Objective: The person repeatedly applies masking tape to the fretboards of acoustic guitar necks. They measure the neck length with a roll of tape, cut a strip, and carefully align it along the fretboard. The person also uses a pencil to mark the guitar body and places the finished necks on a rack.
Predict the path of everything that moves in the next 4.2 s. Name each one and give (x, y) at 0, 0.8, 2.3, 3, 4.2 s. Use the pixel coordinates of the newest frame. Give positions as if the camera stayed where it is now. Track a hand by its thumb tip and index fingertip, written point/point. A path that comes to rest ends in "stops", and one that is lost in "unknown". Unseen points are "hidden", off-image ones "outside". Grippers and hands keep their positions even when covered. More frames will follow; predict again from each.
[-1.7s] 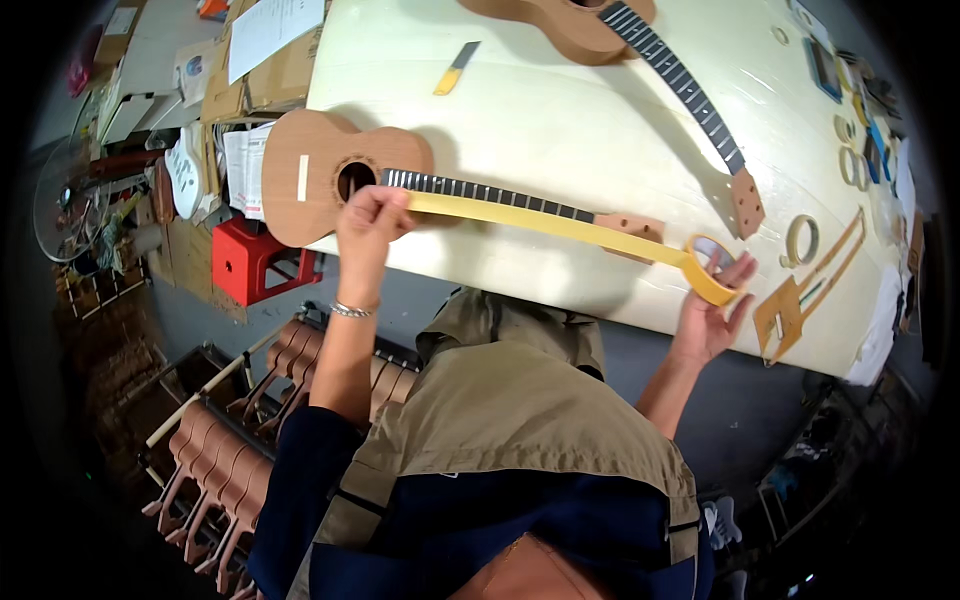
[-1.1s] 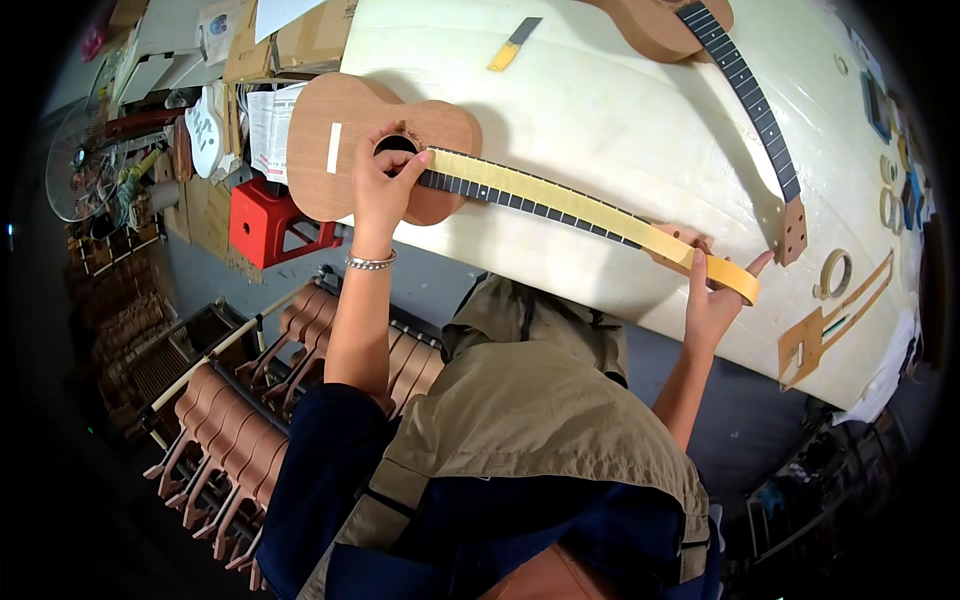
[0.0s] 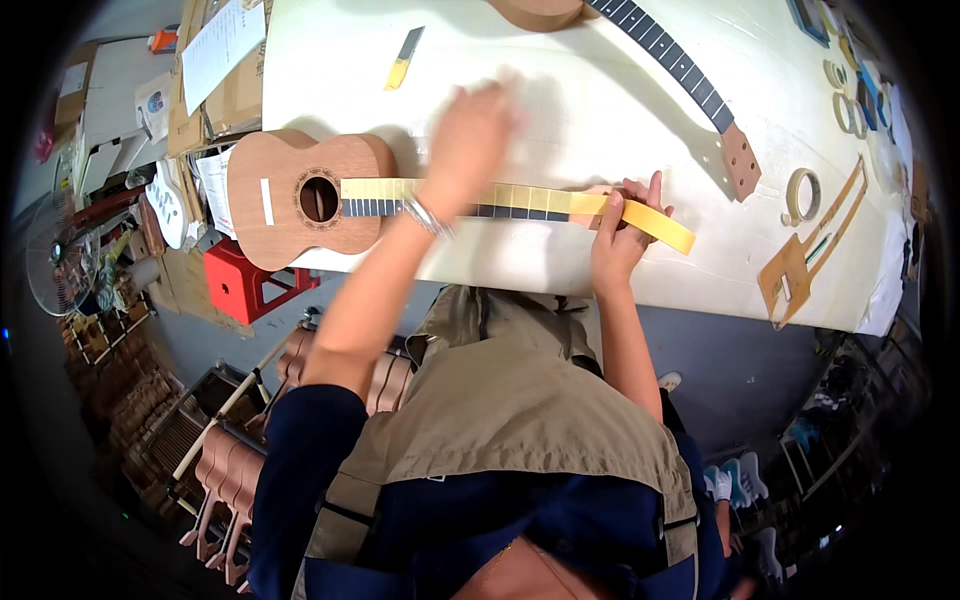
blade with yellow handle: (403, 58) (553, 210) (525, 238) (525, 238) (551, 215)
left hand: (522, 129)/(509, 91) (553, 220)/(541, 174) (353, 197)/(346, 188) (386, 230)/(339, 189) (554, 219)/(540, 180)
right hand: (614, 197)/(655, 171) (605, 192)/(627, 163) (619, 203)/(653, 172) (614, 199)/(674, 169) (598, 199)/(644, 166)

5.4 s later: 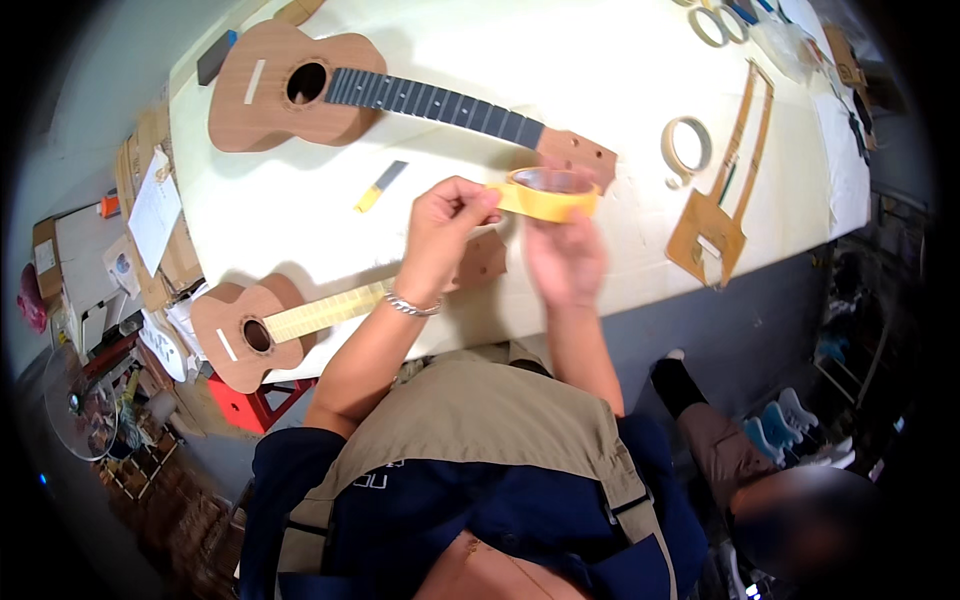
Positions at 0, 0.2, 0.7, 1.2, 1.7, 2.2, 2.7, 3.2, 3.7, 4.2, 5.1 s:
yellow masking tape roll: (550, 193) (675, 203) (636, 182) (635, 183) (623, 178) (626, 176) (621, 174) (616, 177) (659, 196) (655, 191) (639, 189)
blade with yellow handle: (381, 186) (381, 186) (381, 186) (381, 186) (388, 192) (395, 197) (528, 147) (516, 158) (478, 173) stops
left hand: (479, 195)/(478, 194) (346, 129)/(349, 134) (331, 87)/(320, 70) (326, 89)/(303, 55) (457, 164)/(441, 96) (391, 208)/(380, 187) (527, 162)/(518, 118) (505, 177)/(509, 132) (389, 141)/(383, 143) (335, 95)/(330, 87) (363, 137)/(336, 77)
right hand: (583, 215)/(596, 176) (716, 234)/(716, 192) (597, 160)/(664, 149) (595, 164)/(661, 148) (582, 152)/(640, 143) (587, 152)/(628, 140) (576, 152)/(616, 133) (564, 161)/(586, 149) (702, 223)/(703, 184) (616, 174)/(625, 162) (601, 163)/(673, 165)

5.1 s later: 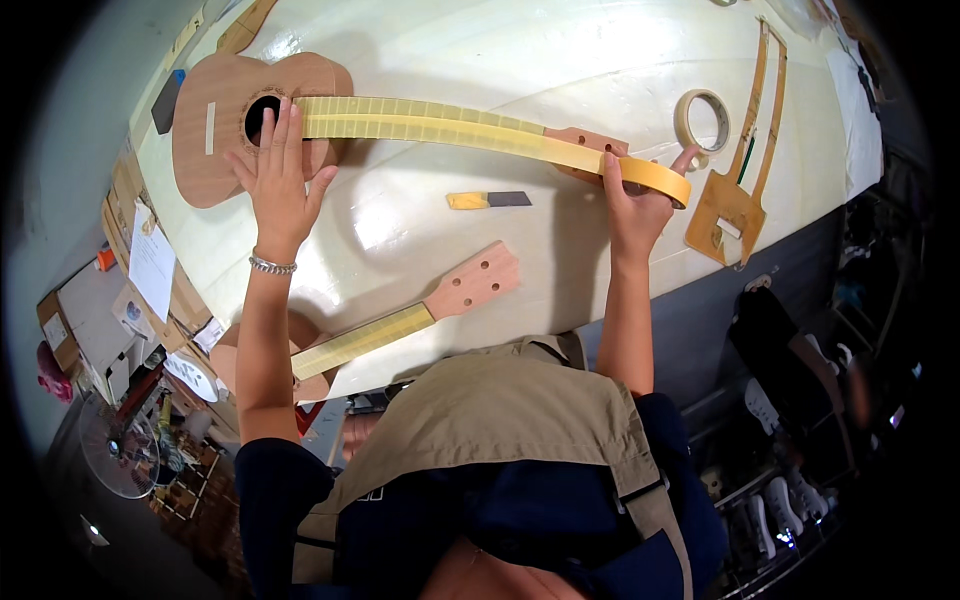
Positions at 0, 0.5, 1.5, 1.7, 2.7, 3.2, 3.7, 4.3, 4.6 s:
wooden ukulele: (318, 357) (318, 357) (318, 357) (318, 357) (329, 385) outside (325, 480) (473, 529) (483, 569)
wooden ukulele: (333, 117) (333, 117) (333, 117) (333, 117) (116, 262) (211, 429) (269, 434) (473, 510) (454, 557)
yellow masking tape roll: (654, 180) (644, 178) (632, 201) (596, 110) (606, 52) stops
blade with yellow handle: (489, 199) (489, 199) (530, 159) (516, 151) (482, 209) stops
left hand: (342, 164)/(296, 105) (518, 223)/(530, 189) (527, 155)/(520, 122) (526, 161)/(518, 122) (40, 258)/(39, 236) (133, 531)/(115, 498) (219, 591)/(139, 530) outside (537, 580)/(570, 564)
right hand: (612, 156)/(689, 149) (599, 153)/(628, 137) (578, 175)/(591, 156) (558, 156)/(561, 139) (434, 303)/(422, 277) outside (242, 548)/(220, 501) (490, 577)/(541, 571) outside

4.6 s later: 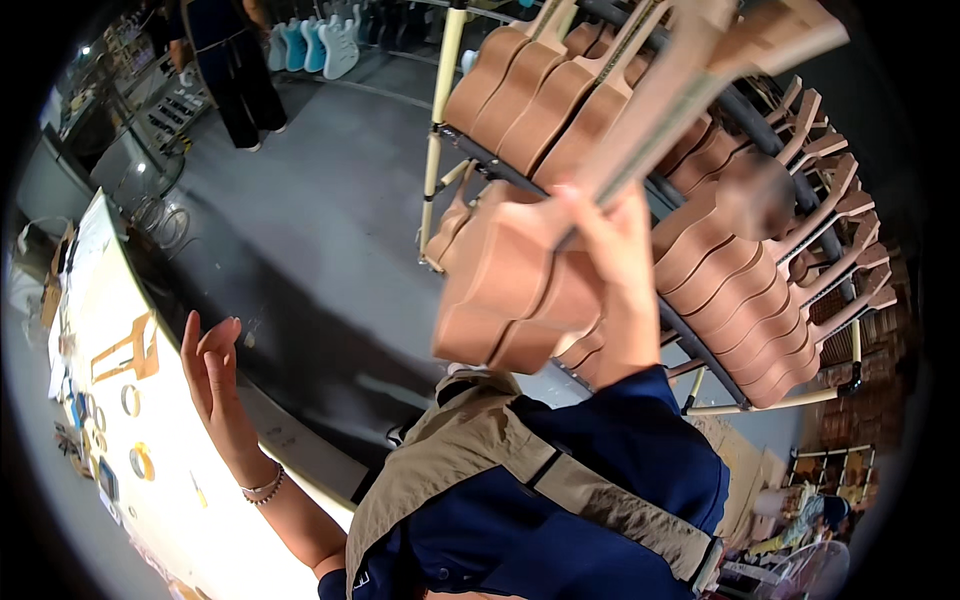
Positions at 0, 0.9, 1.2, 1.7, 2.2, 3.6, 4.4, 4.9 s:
wooden ukulele: (513, 247) (629, 137) (624, 147) (624, 147) (624, 147) hidden hidden hidden
wooden ukulele: (570, 282) (655, 166) (657, 174) (657, 174) (657, 174) hidden hidden hidden
wooden ukulele: (690, 228) (690, 228) (715, 217) (694, 233) (309, 260) (171, 465) stops
wooden ukulele: (711, 249) (711, 249) (738, 241) (721, 284) (343, 297) (265, 574) stops
brown slotted marking template: (135, 349) (135, 349) (135, 349) (135, 349) (135, 349) (138, 355) (135, 370) (185, 450)
green pencil: (127, 364) (127, 364) (127, 364) (127, 364) (127, 364) hidden (130, 348) (172, 435)
left hand: (203, 350)/(198, 316) (360, 239)/(355, 223) (383, 239)/(379, 227) (387, 289)/(384, 270) (348, 364)/(295, 342) (224, 495)/(206, 502) (226, 423)/(231, 461) (231, 374)/(213, 436)
right hand: (561, 190)/(571, 173) (668, 101)/(676, 105) (764, 186)/(767, 186) (737, 190)/(755, 186) (264, 217)/(304, 180) (128, 387)/(132, 381) (148, 358)/(133, 355) (193, 430)/(177, 442)

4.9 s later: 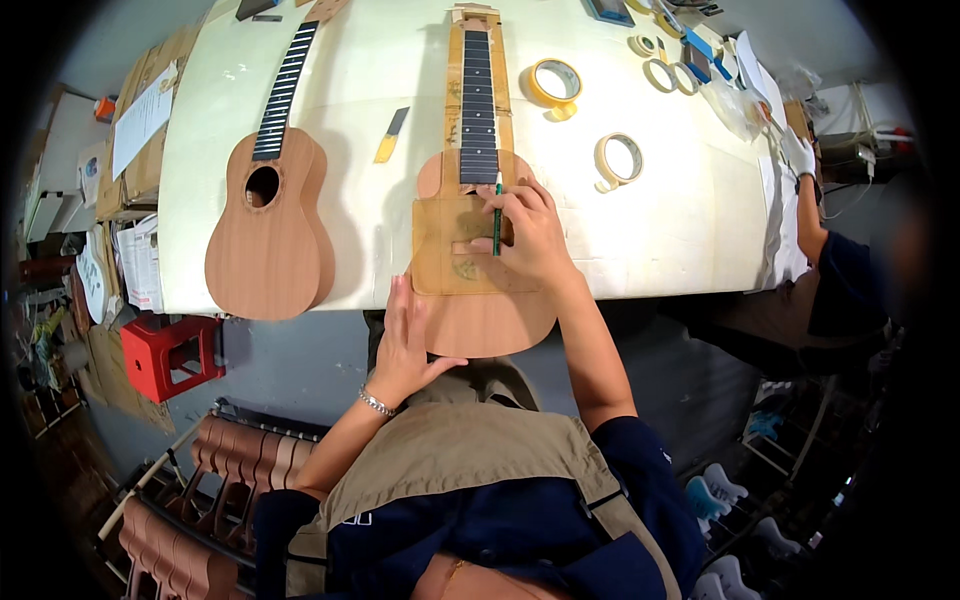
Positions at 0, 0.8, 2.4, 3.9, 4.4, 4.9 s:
brown slotted marking template: (462, 217) (476, 254) (262, 220) (300, 212) (645, 252) (648, 247)
green pencil: (498, 217) (511, 300) (288, 236) (381, 226) (686, 293) (666, 216)
left hand: (464, 361)/(422, 294) (466, 361)/(446, 299) (279, 325)/(246, 266) (265, 318)/(229, 259) (330, 280)/(287, 221) (368, 281)/(338, 237)
right hand: (477, 244)/(489, 207) (497, 284)/(500, 277) (296, 251)/(295, 238) (389, 203)/(409, 229) (675, 281)/(676, 287) (601, 162)/(607, 164)

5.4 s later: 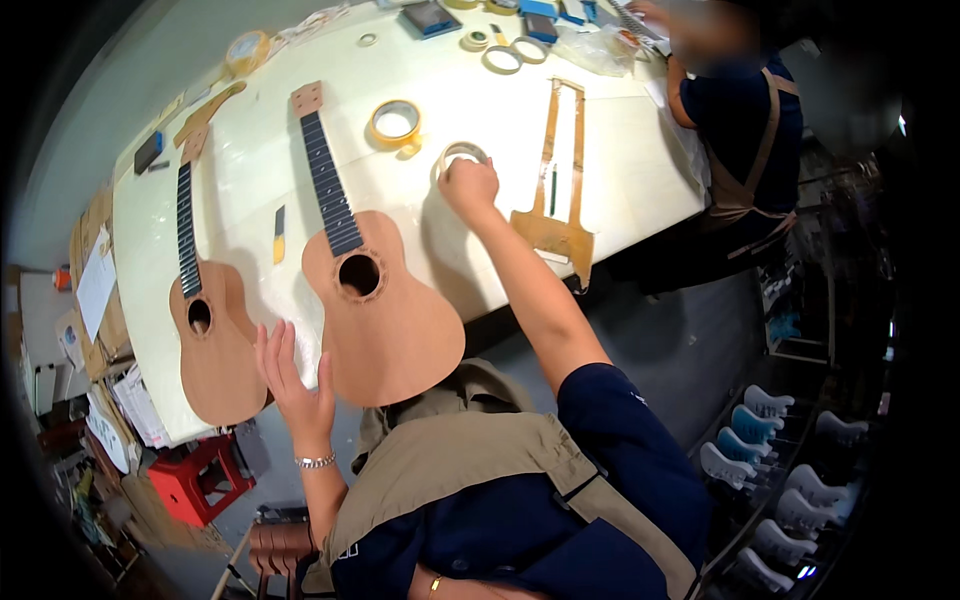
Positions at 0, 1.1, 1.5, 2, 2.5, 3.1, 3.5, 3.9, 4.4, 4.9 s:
blade with yellow handle: (279, 234) (279, 234) (279, 234) (279, 234) (271, 244) (409, 350) (224, 328) (152, 387) stops
cream masking tape roll: (462, 162) (454, 308) (449, 310) (454, 309) (457, 304) (451, 306) (361, 330) (196, 373) (223, 375) (236, 356)
left hand: (321, 354)/(290, 326) (373, 355)/(362, 358) (371, 350)/(359, 353) (335, 359)/(320, 332) (279, 252)/(266, 242) (403, 341)/(397, 347) (212, 330)/(214, 327) (196, 371)/(189, 368) (217, 384)/(211, 387) (219, 377)/(210, 377)
right hand: (445, 169)/(456, 177) (444, 314)/(428, 291) (437, 316)/(417, 298) (437, 314)/(420, 304) (432, 315)/(421, 306) (424, 321)/(416, 309) (357, 350)/(354, 326) (231, 375)/(232, 343) (256, 360)/(238, 341) (266, 347)/(239, 331)

